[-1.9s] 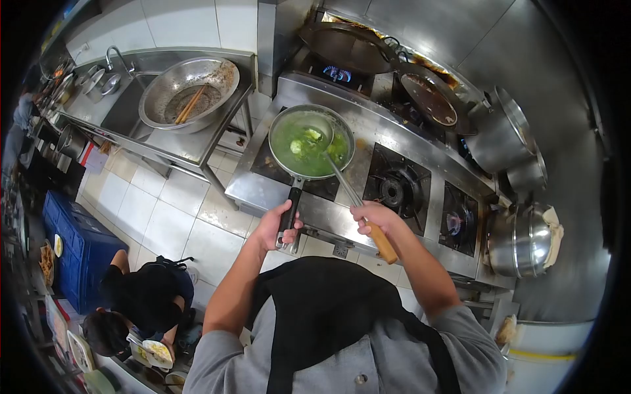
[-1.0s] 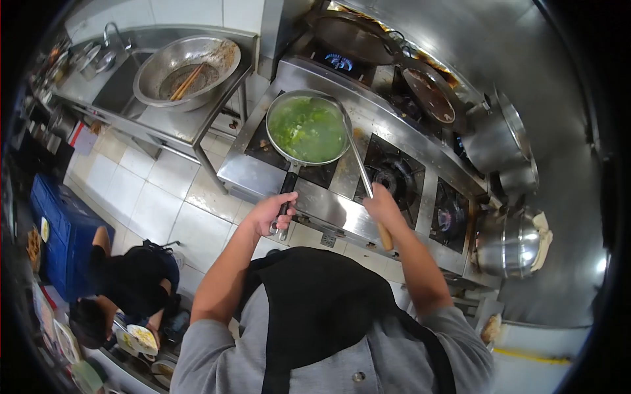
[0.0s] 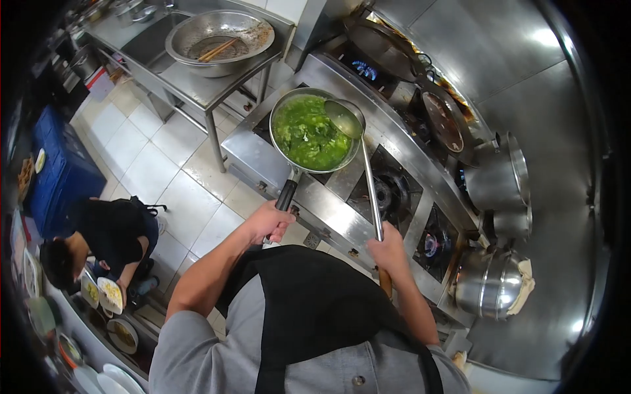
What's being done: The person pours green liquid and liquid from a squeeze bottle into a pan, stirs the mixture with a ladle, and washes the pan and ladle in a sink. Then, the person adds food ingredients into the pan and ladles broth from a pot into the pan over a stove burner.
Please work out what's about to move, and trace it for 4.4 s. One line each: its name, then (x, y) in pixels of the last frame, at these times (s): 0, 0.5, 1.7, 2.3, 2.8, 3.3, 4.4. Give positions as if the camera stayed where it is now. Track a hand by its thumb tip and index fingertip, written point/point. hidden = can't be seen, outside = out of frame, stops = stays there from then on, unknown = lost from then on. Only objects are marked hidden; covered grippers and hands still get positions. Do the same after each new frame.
steel saucepan with black handle: (314, 131) (311, 242) outside outside outside outside outside
steel ladle with wooden handle: (371, 184) (351, 221) (296, 383) outside outside outside outside
left hand: (295, 220)/(286, 214) (319, 324)/(310, 324) outside outside outside outside outside
right hand: (374, 238)/(381, 235) (382, 254)/(381, 247) (336, 385)/(337, 384) outside outside outside outside

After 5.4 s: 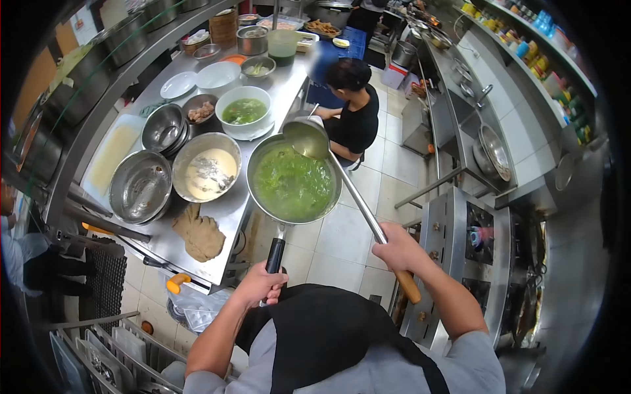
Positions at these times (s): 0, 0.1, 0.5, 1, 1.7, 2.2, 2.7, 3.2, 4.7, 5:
steel saucepan with black handle: (294, 180) (300, 182) (330, 192) (343, 200) (353, 202) (336, 192) (303, 172) (289, 165) (283, 164) (277, 160)
steel ladle with wooden handle: (353, 192) (359, 198) (364, 218) (392, 253) (384, 274) (363, 263) (337, 236) (324, 228) (318, 223) (308, 205)
left hand: (288, 278)/(278, 277) (293, 281)/(282, 279) (315, 288)/(305, 284) (321, 291)/(312, 288) (320, 285)/(312, 281) (287, 276)/(278, 271) (265, 265)/(259, 259) (261, 261)/(253, 255) (263, 259)/(255, 254) (261, 252)/(252, 249)
right hand: (378, 248)/(382, 245) (384, 248)/(388, 244) (384, 263)/(388, 258) (410, 310)/(413, 307) (393, 313)/(395, 313) (378, 311)/(378, 313) (358, 291)/(358, 287) (346, 280)/(346, 274) (339, 278)/(338, 270) (333, 261)/(334, 253)

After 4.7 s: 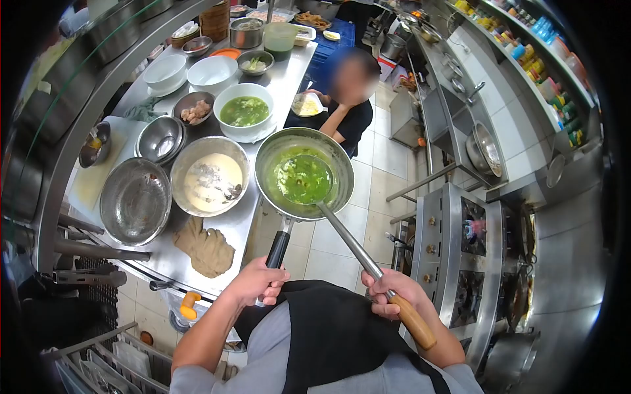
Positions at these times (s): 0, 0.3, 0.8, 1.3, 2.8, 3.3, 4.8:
steel saucepan with black handle: (304, 174) (298, 171) (295, 168) (296, 167) (337, 186) (363, 193) (382, 205)
steel ladle with wooden handle: (349, 238) (343, 223) (315, 159) (285, 138) (363, 239) (397, 227) (407, 274)
left hand: (289, 277)/(279, 272) (287, 270)/(276, 268) (284, 269)/(274, 265) (285, 268)/(276, 266) (311, 284)/(301, 278) (329, 291)/(320, 284) (346, 287)/(339, 281)
right hand: (375, 292)/(373, 283) (373, 278)/(372, 270) (334, 191)/(336, 192) (286, 172)/(289, 175) (387, 295)/(391, 289) (405, 278)/(409, 273) (409, 318)/(411, 316)

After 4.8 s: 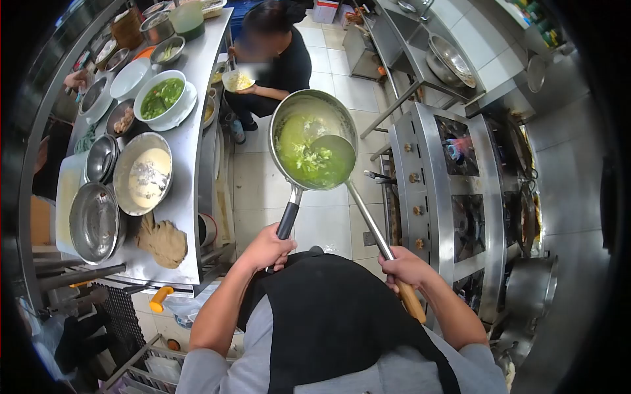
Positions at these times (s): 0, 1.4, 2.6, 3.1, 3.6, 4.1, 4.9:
steel saucepan with black handle: (313, 141) (181, 143) (211, 145) (253, 147) (307, 151) (325, 152) (330, 144)
steel ladle with wooden handle: (367, 215) (140, 121) (184, 114) (333, 167) (359, 215) (373, 217) (385, 196)
left hand: (296, 245)/(287, 240) (209, 243)/(200, 248) (226, 258)/(217, 256) (246, 269)/(235, 265) (280, 263)/(270, 256) (291, 260)/(286, 250) (299, 244)/(293, 236)
right hand: (382, 269)/(385, 265) (171, 143)/(168, 141) (203, 154)/(207, 147) (358, 222)/(361, 215) (393, 271)/(395, 262) (399, 272)/(398, 265) (401, 244)/(401, 239)

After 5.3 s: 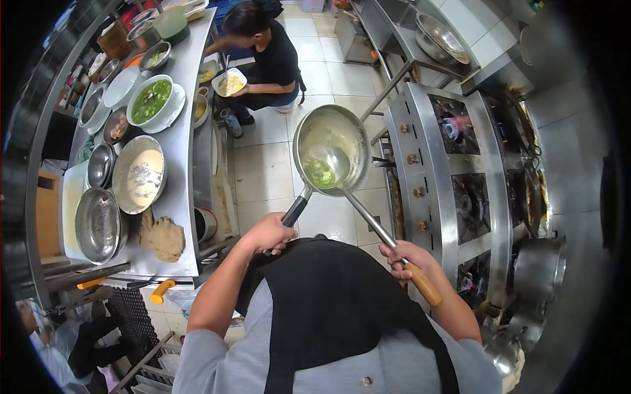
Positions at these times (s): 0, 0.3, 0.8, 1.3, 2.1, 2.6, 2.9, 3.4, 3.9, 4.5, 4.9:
steel saucepan with black handle: (331, 151) (308, 155) (222, 137) (218, 145) (229, 173) (325, 204) (355, 190) (377, 154) (377, 64) outside (398, 5)
steel ladle with wooden handle: (367, 216) (341, 212) (162, 142) (152, 115) (268, 204) (375, 264) (395, 260) (397, 218) (409, 82) (394, 4) outside
left hand: (295, 235)/(288, 231) (267, 255)/(259, 252) (212, 249)/(203, 249) (207, 254)/(199, 257) (241, 292)/(231, 294) (307, 307)/(296, 309) (328, 285)/(314, 287) (351, 228)/(342, 227) (382, 110)/(374, 108) (379, 9)/(373, 7) outside
right hand: (391, 260)/(393, 255) (384, 264)/(383, 258) (204, 182)/(203, 176) (178, 156)/(186, 154) (304, 258)/(312, 259) (390, 312)/(390, 306) (394, 302)/(394, 297) (390, 245)/(391, 250) (403, 102)/(402, 109) (389, 10)/(390, 14) (398, 0)/(399, 2)

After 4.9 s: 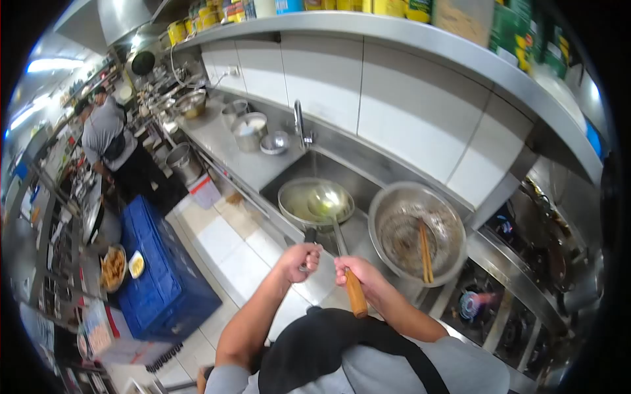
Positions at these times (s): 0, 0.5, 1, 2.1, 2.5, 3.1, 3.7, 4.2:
steel ladle with wooden handle: (338, 236) (319, 193) (278, 187) (255, 208) (257, 203) stops
left hand: (319, 246)/(311, 250) (318, 209)/(317, 220) (309, 144)/(316, 136) (303, 183)/(308, 186) (305, 193)/(305, 195) unknown
right hand: (337, 265)/(341, 268) (311, 206)/(310, 208) (261, 193)/(259, 197) (239, 217)/(243, 221) (239, 227)/(247, 228) unknown

